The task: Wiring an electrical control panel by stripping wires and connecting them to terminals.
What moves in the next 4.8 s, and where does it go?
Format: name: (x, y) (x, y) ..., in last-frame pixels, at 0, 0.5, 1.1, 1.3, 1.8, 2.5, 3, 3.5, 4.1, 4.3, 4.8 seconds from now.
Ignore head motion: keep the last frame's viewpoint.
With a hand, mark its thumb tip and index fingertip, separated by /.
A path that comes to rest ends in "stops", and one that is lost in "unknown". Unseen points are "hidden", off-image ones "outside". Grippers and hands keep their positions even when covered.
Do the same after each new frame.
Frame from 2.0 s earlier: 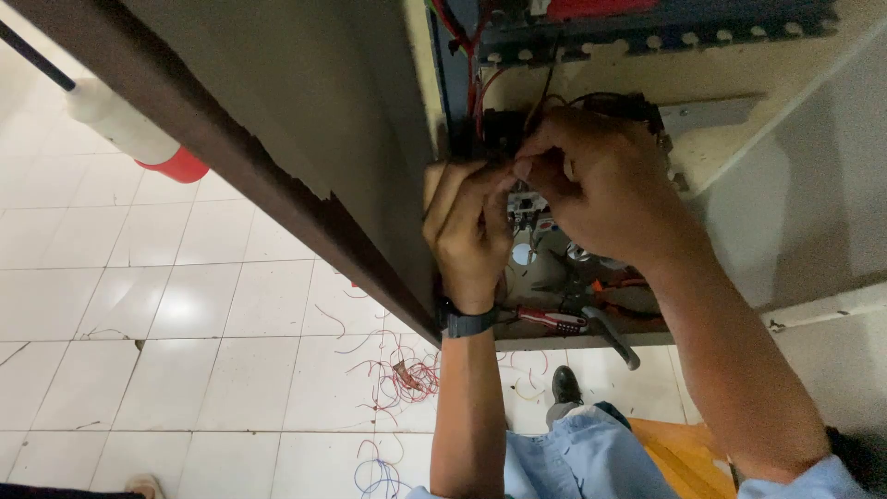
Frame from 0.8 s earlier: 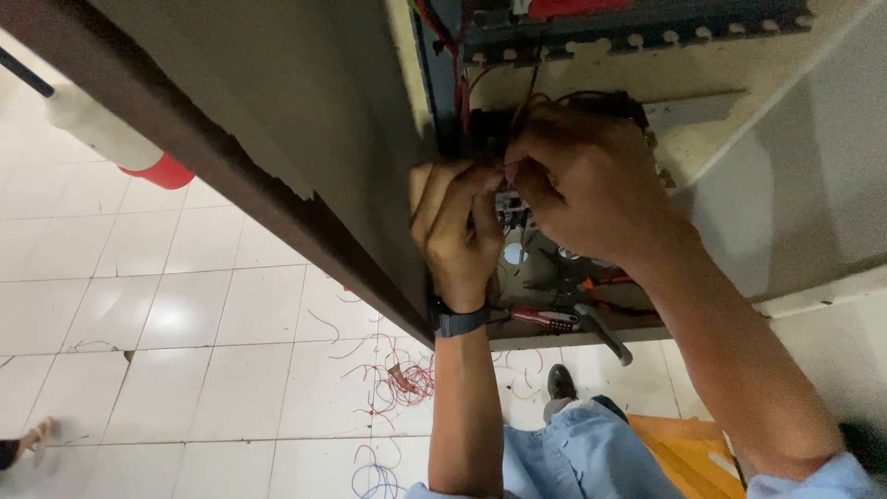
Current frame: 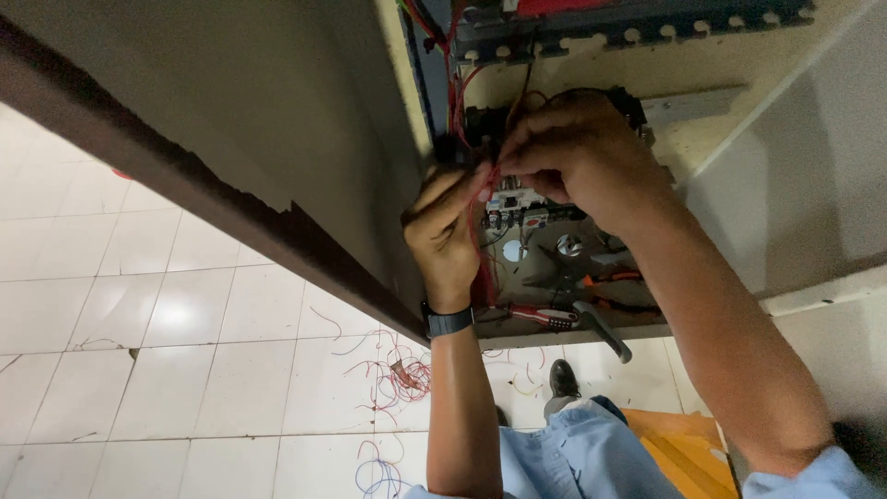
short red wire: (475, 229) (450, 231) (443, 224) (443, 224) (446, 222) (428, 242) (489, 247) (448, 227) (458, 224) (460, 225) (461, 214)
stars-and-stripes screwdriver: (545, 316) (545, 316) (545, 316) (545, 316) (545, 316) (545, 316) (545, 316) (545, 316) (577, 308) (613, 346) (538, 262)
left hand: (486, 183)/(488, 170) (480, 193)/(476, 172) (475, 180)/(472, 166) (474, 180)/(473, 166) (472, 175)/(476, 157) (413, 200)/(433, 181) (470, 198)/(499, 176) (446, 167)/(459, 142) (467, 160)/(468, 156) (469, 164)/(477, 157) (473, 155)/(483, 150)
right hand: (500, 160)/(509, 173) (502, 162)/(484, 163) (485, 149)/(499, 177) (514, 144)/(497, 132) (498, 157)/(485, 145) (526, 168)/(517, 145) (632, 233)/(625, 216) (558, 326)/(564, 302) (582, 339)/(607, 317) (607, 389)/(650, 401) (529, 318)/(540, 312)

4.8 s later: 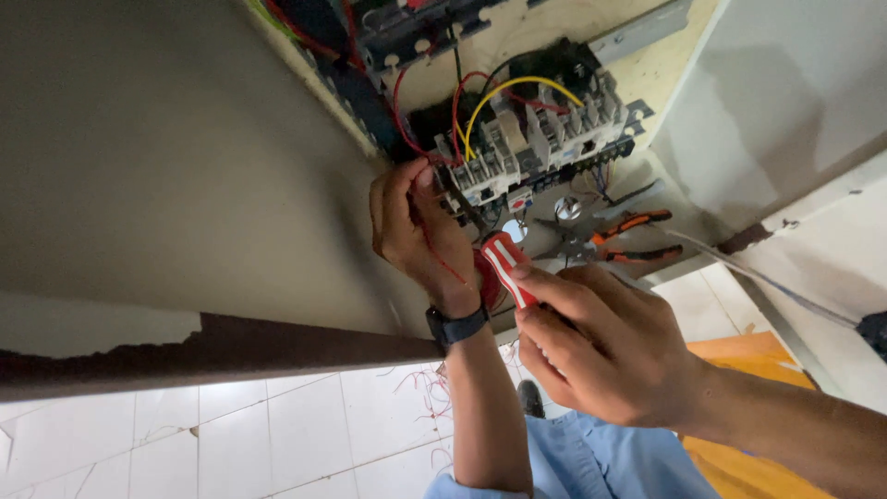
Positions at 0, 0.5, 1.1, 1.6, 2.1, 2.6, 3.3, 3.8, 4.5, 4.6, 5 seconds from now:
short red wire: (425, 233) (426, 236) (431, 236) (429, 231) (433, 221) (431, 213) (440, 201) (427, 216) (423, 215) (423, 215) (433, 211)
stars-and-stripes screwdriver: (510, 269) (508, 274) (520, 281) (514, 269) (500, 253) (492, 247) (504, 237) (514, 256) (482, 243) (484, 246) (491, 252)
left hand: (417, 170)/(427, 161) (414, 173)/(425, 161) (413, 177)/(433, 157) (416, 185)/(432, 163) (427, 184)/(440, 156) (426, 150)/(442, 154) (435, 185)/(442, 156) (421, 174)/(442, 160) (424, 158)/(437, 166) (424, 157)/(438, 157) (432, 157)/(439, 154)
right hand: (522, 324)/(530, 317) (527, 333)/(528, 323) (531, 338)/(536, 335) (532, 324)/(537, 329) (510, 315)/(505, 308) (512, 309)/(502, 307) (531, 299)/(522, 305) (541, 318)/(530, 316) (498, 304)/(481, 297) (510, 307)/(488, 308) (501, 323)/(495, 318)

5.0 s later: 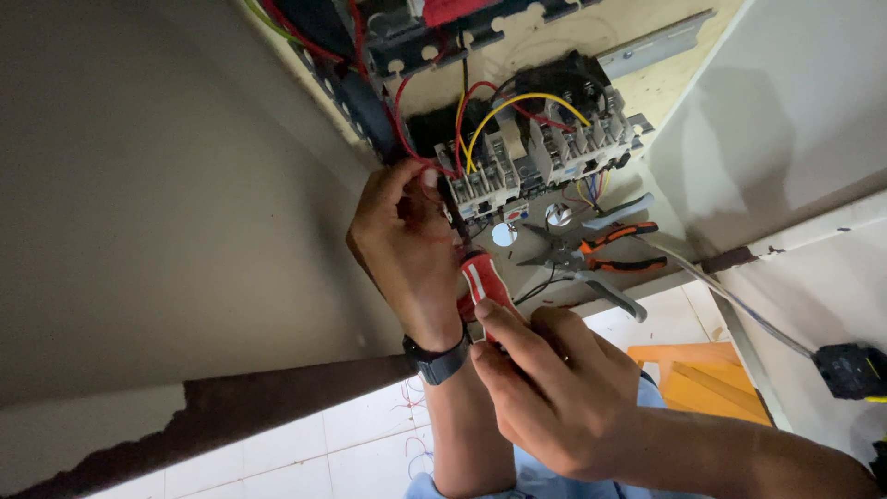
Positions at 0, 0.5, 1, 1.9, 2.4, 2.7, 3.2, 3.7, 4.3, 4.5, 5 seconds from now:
short red wire: (424, 227) (396, 261) (404, 332) (430, 348) (376, 286) (381, 266) (386, 285) (385, 283) (399, 281) (403, 278) (408, 276)
stars-and-stripes screwdriver: (485, 284) (488, 285) (649, 318) (624, 285) (581, 260) (555, 245) (510, 219) (510, 226) (528, 214) (528, 209) (544, 226)
left hand: (426, 171)/(434, 167) (398, 205)/(397, 196) (380, 281)/(389, 265) (478, 280)/(489, 295) (365, 225)/(369, 214) (381, 205)/(388, 193) (417, 225)/(425, 222) (427, 219)/(429, 222) (443, 215)/(454, 220) stops
right hand: (492, 359)/(485, 351) (505, 347)/(494, 353) (726, 429)/(699, 384) (549, 291)/(539, 254) (428, 193)/(410, 197) (444, 190)/(417, 191) (449, 202)/(420, 185) (457, 225)/(465, 221) (463, 222)/(462, 220) (463, 220)/(482, 221) (484, 196)/(481, 213)

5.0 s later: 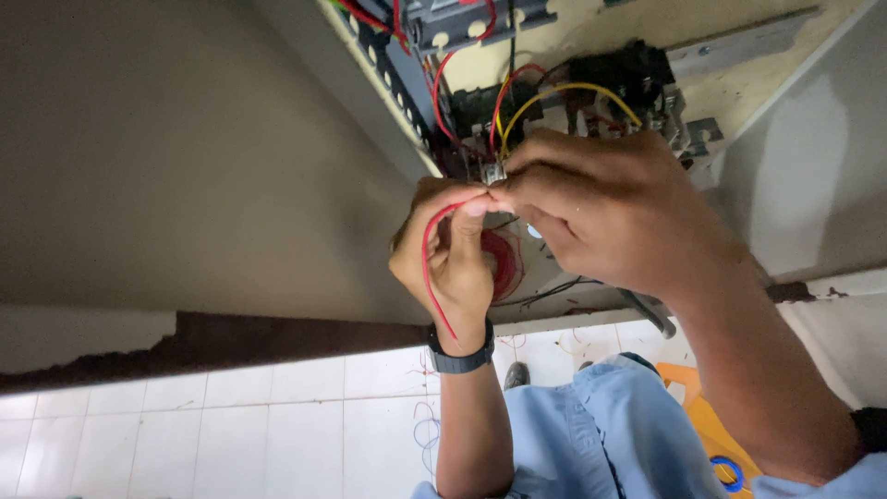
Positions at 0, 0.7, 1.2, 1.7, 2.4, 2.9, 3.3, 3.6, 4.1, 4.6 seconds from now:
short red wire: (425, 249) (421, 255) (457, 264) (494, 264) (501, 271) (498, 266) (475, 228) (504, 207) (510, 206) (496, 210)
stars-and-stripes screwdriver: (571, 222) (608, 213) (569, 250) (568, 251) (601, 201) (596, 218) (588, 213) (610, 283) (613, 248) (617, 210)
left hand: (473, 196)/(484, 199) (470, 197)/(474, 197) (490, 212)/(486, 206) (483, 210)/(489, 197) (511, 203)/(483, 166) (497, 203)/(505, 202) (496, 210)/(504, 211) (482, 214)/(502, 213) (487, 212)/(511, 217) (480, 210)/(500, 214)
right hand: (514, 182)/(508, 198) (564, 159)/(560, 174) (507, 190)/(507, 192) (508, 191)/(509, 189) (523, 188)/(513, 186) (543, 177)/(511, 181) (525, 199)/(528, 195) (552, 174)/(540, 192) (542, 189)/(527, 199) (572, 174)/(546, 134)

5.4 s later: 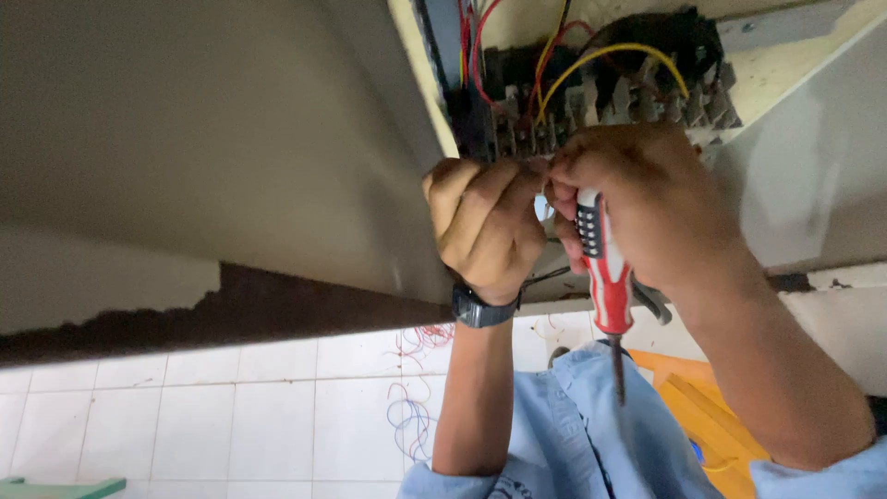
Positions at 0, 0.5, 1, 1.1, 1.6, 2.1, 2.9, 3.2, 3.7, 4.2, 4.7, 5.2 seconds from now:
short red wire: (552, 152) (559, 147) (535, 191) (531, 200) (508, 241) (524, 230) (486, 189) (493, 116) (490, 117) (504, 151) (503, 174) (506, 174)
stars-and-stripes screwdriver: (606, 270) (605, 263) (604, 256) (605, 274) (659, 250) (704, 259) (679, 268) (672, 267) (653, 268) (648, 275) (651, 295) (648, 313)
left hand: (515, 185)/(541, 176) (545, 151)/(560, 155) (499, 187)/(544, 170) (512, 189)/(537, 171) (486, 147)/(472, 146) (476, 196)/(529, 143) (464, 155)/(484, 142) (472, 123)/(490, 108) (461, 117)/(480, 102) (456, 120)/(494, 107) stops
right hand: (557, 170)/(567, 205) (601, 122)/(575, 148) (570, 167)/(560, 202) (558, 172)/(564, 197) (673, 111)/(645, 135) (713, 131)/(678, 168) (657, 170)/(645, 204) (652, 178)/(635, 207) (629, 189)/(626, 215) (617, 206)/(617, 231) (614, 227)/(613, 258) (606, 249)/(605, 272)

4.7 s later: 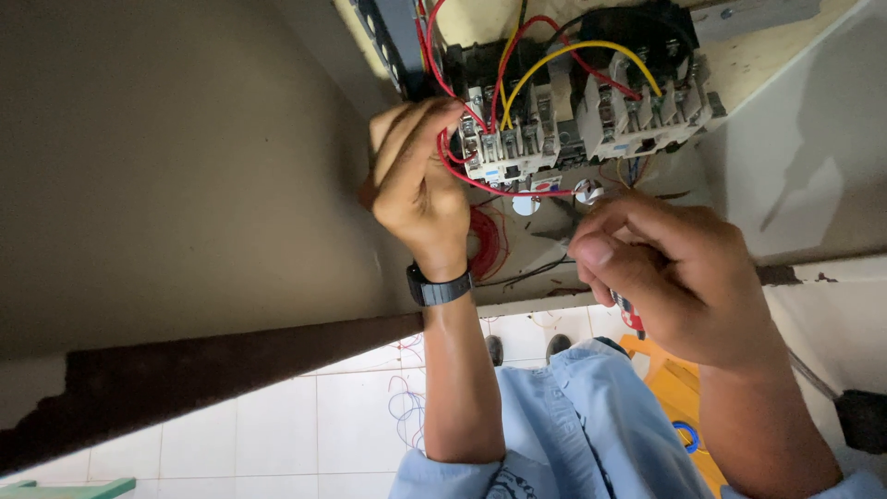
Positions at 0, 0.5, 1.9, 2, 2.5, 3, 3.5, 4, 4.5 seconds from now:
short red wire: (474, 183) (477, 183) (465, 187) (473, 188) (468, 179) (483, 174) (430, 176) (438, 178) (420, 244)
stars-and-stripes screwdriver: (628, 310) (625, 328) (695, 316) (681, 330) (629, 394) (620, 396) (608, 391) (593, 370) (569, 197)
left hand: (420, 131)/(458, 114) (421, 131)/(462, 112) (449, 127)/(475, 127) (446, 128)/(475, 119) (426, 163)/(455, 124) (432, 148)/(458, 118) (426, 124)/(408, 83) (428, 123)/(433, 119) (452, 182)/(443, 191)
right hand: (588, 240)/(589, 271) (581, 262)/(582, 284) (631, 300)/(632, 302) (656, 306)/(667, 303) (622, 406)/(615, 361) (611, 408)/(610, 372) (592, 394)/(589, 370) (575, 364)/(573, 351) (500, 156)/(485, 139)

